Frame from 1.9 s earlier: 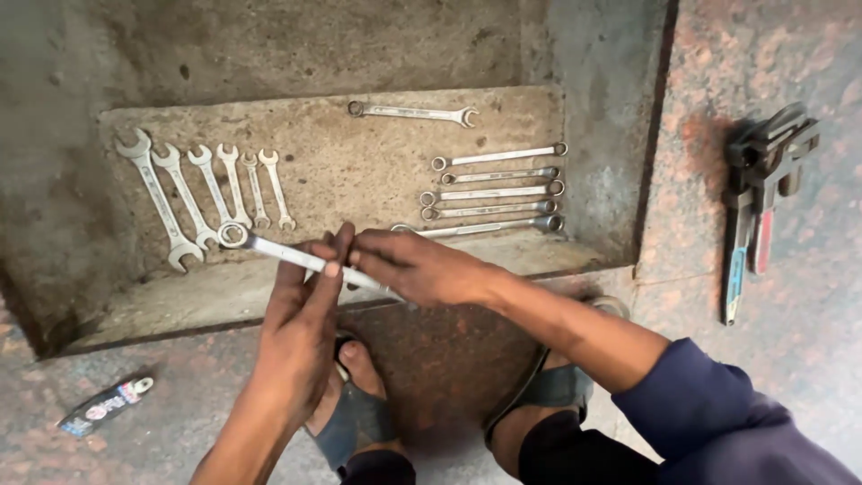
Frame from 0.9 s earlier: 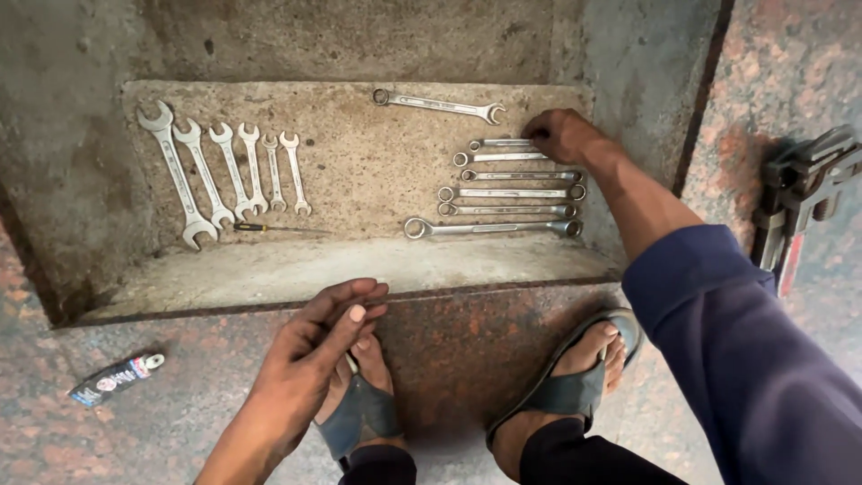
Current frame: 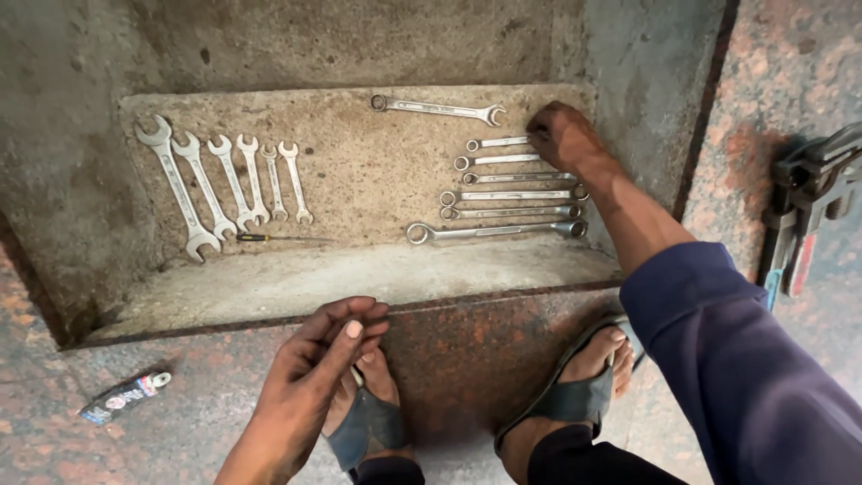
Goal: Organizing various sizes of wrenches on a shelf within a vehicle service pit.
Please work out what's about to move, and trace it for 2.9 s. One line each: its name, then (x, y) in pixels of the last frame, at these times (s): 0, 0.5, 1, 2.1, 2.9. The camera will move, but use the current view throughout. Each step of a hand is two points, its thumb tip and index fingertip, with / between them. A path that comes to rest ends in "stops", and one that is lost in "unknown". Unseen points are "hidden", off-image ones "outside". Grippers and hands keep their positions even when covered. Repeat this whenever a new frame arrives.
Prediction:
combination wrench: (438, 109) (438, 106) (489, 102) (525, 118) (537, 121)
left hand: (355, 327)/(375, 311) (345, 332)/(362, 311) (327, 333)/(344, 313) (333, 324)/(351, 305) (368, 311)/(375, 295)
right hand: (531, 139)/(530, 127) (438, 114)/(427, 99) (484, 110)/(480, 103) (531, 117)/(525, 107) (754, 227)/(780, 205)

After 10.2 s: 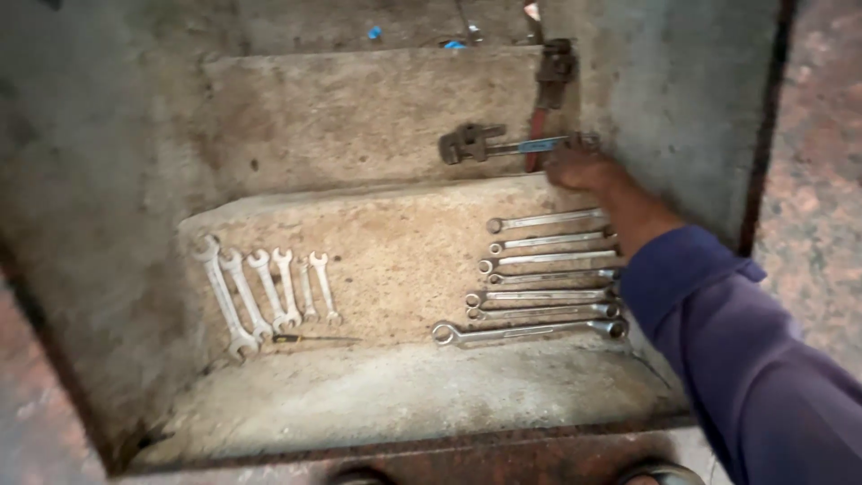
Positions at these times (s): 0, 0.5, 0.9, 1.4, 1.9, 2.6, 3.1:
blue-handled pipe wrench: (512, 147) (483, 154) stops
small printed tube: hidden outside outside outside (310, 377) (252, 362) (197, 428)
right hand: (546, 167)/(549, 154) (549, 159)/(555, 151) (395, 302)/(383, 273) outside (329, 378)/(325, 360) (282, 355)/(282, 341) (194, 363)/(201, 349)

